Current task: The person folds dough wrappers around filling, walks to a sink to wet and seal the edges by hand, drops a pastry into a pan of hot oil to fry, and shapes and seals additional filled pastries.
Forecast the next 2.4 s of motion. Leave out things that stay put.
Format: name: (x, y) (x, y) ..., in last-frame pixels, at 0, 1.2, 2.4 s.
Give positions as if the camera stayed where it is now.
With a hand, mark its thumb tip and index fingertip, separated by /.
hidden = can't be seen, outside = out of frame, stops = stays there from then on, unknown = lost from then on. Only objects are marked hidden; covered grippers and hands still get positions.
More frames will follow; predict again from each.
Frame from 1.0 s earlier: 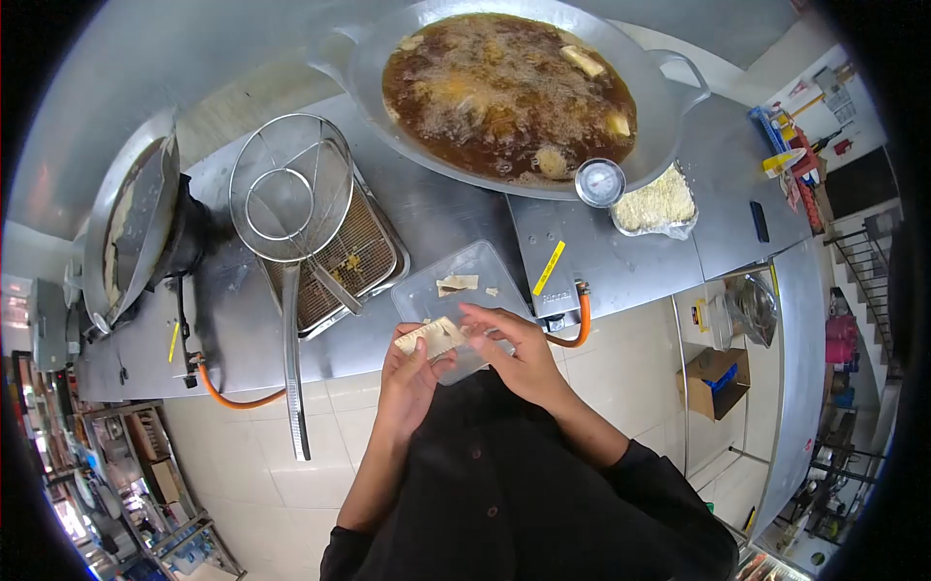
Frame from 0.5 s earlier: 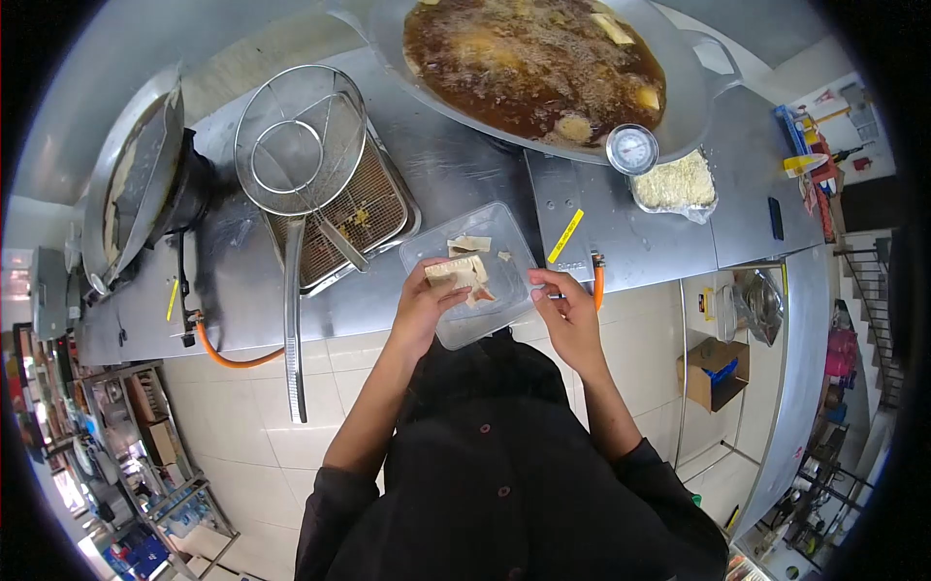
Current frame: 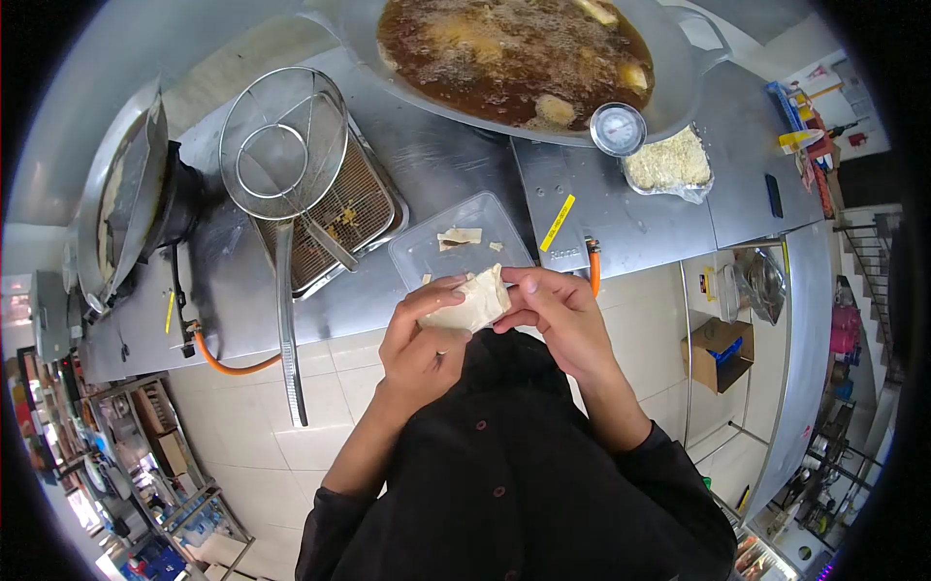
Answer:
folded pale dough pastry: (468, 301) (447, 309) (437, 331)
left hand: (463, 322)/(456, 336) (456, 302)/(458, 288) (463, 322)/(462, 304)
right hand: (521, 282)/(495, 273) (473, 312)/(466, 289) (470, 336)/(465, 323)

